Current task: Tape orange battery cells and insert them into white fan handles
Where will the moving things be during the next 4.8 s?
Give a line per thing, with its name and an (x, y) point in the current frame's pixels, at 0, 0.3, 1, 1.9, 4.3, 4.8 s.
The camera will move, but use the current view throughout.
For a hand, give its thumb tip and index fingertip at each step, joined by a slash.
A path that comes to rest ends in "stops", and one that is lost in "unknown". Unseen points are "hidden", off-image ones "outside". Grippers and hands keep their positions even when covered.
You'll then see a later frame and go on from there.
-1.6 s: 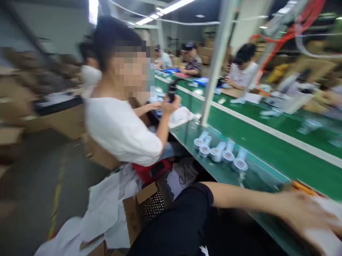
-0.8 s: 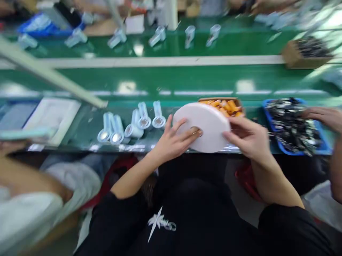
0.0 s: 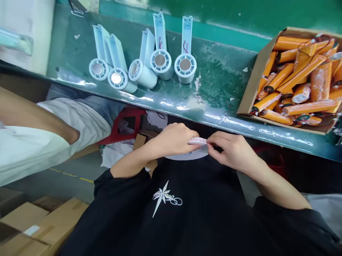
white foam tape roll: (190, 148) (173, 145) (163, 149) (194, 152) (189, 157) (192, 162)
left hand: (197, 144)/(190, 144) (209, 144)/(206, 146) (200, 152)/(196, 153) (195, 151)/(191, 154) unknown
right hand: (208, 142)/(205, 144) (214, 148)/(214, 149) (200, 150)/(204, 155) (201, 150)/(204, 156) (200, 173)/(209, 141) (201, 168)/(202, 143)

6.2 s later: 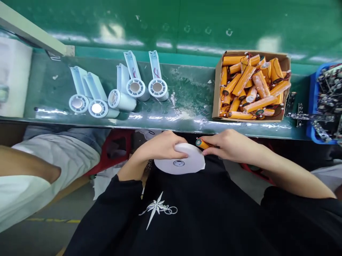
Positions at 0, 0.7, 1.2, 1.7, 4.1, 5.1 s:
white foam tape roll: (180, 160) (178, 164) (182, 172) (183, 176) hidden hidden
orange battery cell: (203, 144) (205, 145) (207, 147) (208, 151) hidden (231, 27)
pale blue-white fan handle: (157, 78) (157, 78) (157, 78) (157, 78) (218, 18) (223, 29)
left hand: (188, 154)/(186, 152) (191, 156)/(198, 147) (196, 166)/(199, 149) (202, 143)/(199, 142) (201, 29)/(208, 30) (227, 15)/(223, 22)
right hand: (202, 151)/(200, 148) (206, 150)/(200, 142) (207, 158)/(202, 135) (209, 158)/(199, 147) unknown

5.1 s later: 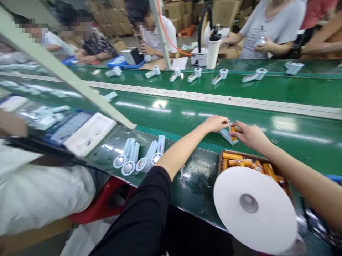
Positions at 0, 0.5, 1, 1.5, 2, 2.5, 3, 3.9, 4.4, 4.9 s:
white foam tape roll: (253, 208) (253, 208) (275, 242) (241, 207) (185, 201) (186, 190) (196, 196) outside (240, 209) (240, 209)
orange battery cell: (234, 133) (245, 143) (268, 164) stops
orange battery cell: hidden hidden hidden hidden hidden (263, 178) (274, 219) outside (281, 159) (242, 138)
pale blue-white fan handle: (227, 134) (232, 131) (263, 145) stops
pale blue-white fan handle: (159, 151) (159, 151) (159, 151) (159, 151) (159, 151) (159, 151) (159, 151) (159, 151) (163, 148) (217, 128)
left hand: (230, 126)/(228, 127) (234, 125)/(234, 127) (250, 228)/(261, 199) (213, 207)/(223, 193) (180, 197)/(183, 196) (183, 199)/(185, 191) (183, 203)/(195, 200) (213, 248)/outside (172, 162)/(163, 152) (207, 129)/(213, 129)

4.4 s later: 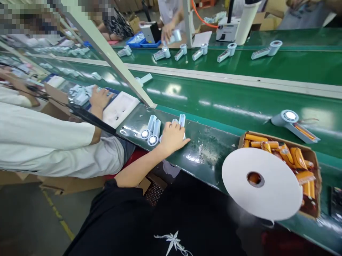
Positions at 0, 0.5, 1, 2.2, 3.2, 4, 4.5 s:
white foam tape roll: (260, 183) (260, 183) (260, 183) (260, 183) (260, 183) (211, 140) (220, 156)
orange battery cell: (317, 139) (268, 120) (245, 112) hidden hidden (325, 128) (325, 128)
pale blue-white fan handle: (181, 126) (238, 110) (240, 112) (251, 113) (264, 110) (311, 124) (311, 124)
left hand: (189, 139)/(180, 130) (226, 111)/(232, 112) (241, 104)/(240, 105) (251, 106)/(252, 107) (269, 109)/(269, 104) (214, 163)/(215, 149) (207, 168)/(221, 159)

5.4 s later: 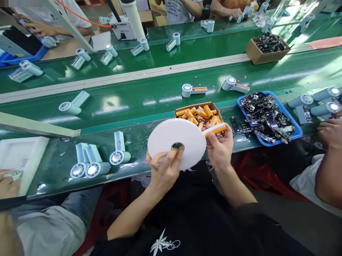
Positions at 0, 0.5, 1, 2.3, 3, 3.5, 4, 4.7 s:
white foam tape roll: (177, 145) (195, 138) (195, 138) (195, 138) (174, 129) (160, 132) (168, 140) (181, 134)
orange battery cell: (215, 131) (222, 116) (231, 98) (166, 103) (176, 100) (187, 98) stops
orange battery cell: hidden hidden hidden hidden hidden hidden (204, 131) (221, 120)
pale blue-white fan handle: (119, 151) (119, 151) (156, 102) (160, 103) (176, 96) stops
left hand: (174, 163)/(184, 154) (159, 147)/(149, 133) (148, 112)/(152, 109) (164, 96)/(161, 92) (175, 149)/(172, 134) (162, 152)/(159, 137) (156, 156)/(170, 144) (178, 151)/(188, 137)

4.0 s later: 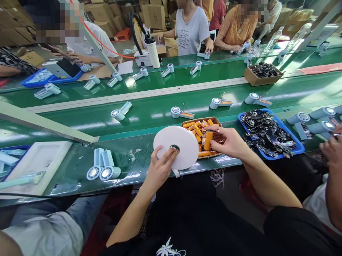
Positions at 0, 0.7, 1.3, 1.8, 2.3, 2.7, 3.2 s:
white foam tape roll: (176, 148) (188, 143) (201, 145) stops
orange battery cell: (208, 140) (223, 132) (260, 138) (275, 144) (161, 108) (160, 109) (160, 111)
pale blue-white fan handle: (121, 112) (121, 112) (121, 112) (152, 111) (154, 115) (152, 112) (152, 109)
left hand: (164, 163)/(178, 151) (185, 159)/(194, 145) (179, 132)/(181, 123) (151, 116)/(149, 113) (157, 113)/(154, 112) (160, 110)/(157, 111) (185, 136)/(187, 119)
right hand: (209, 142)/(203, 132) (221, 127)/(217, 121) (257, 121)/(270, 114) (275, 142)/(278, 137) (159, 110)/(158, 104) (154, 113)/(158, 113) (182, 107)/(179, 108)

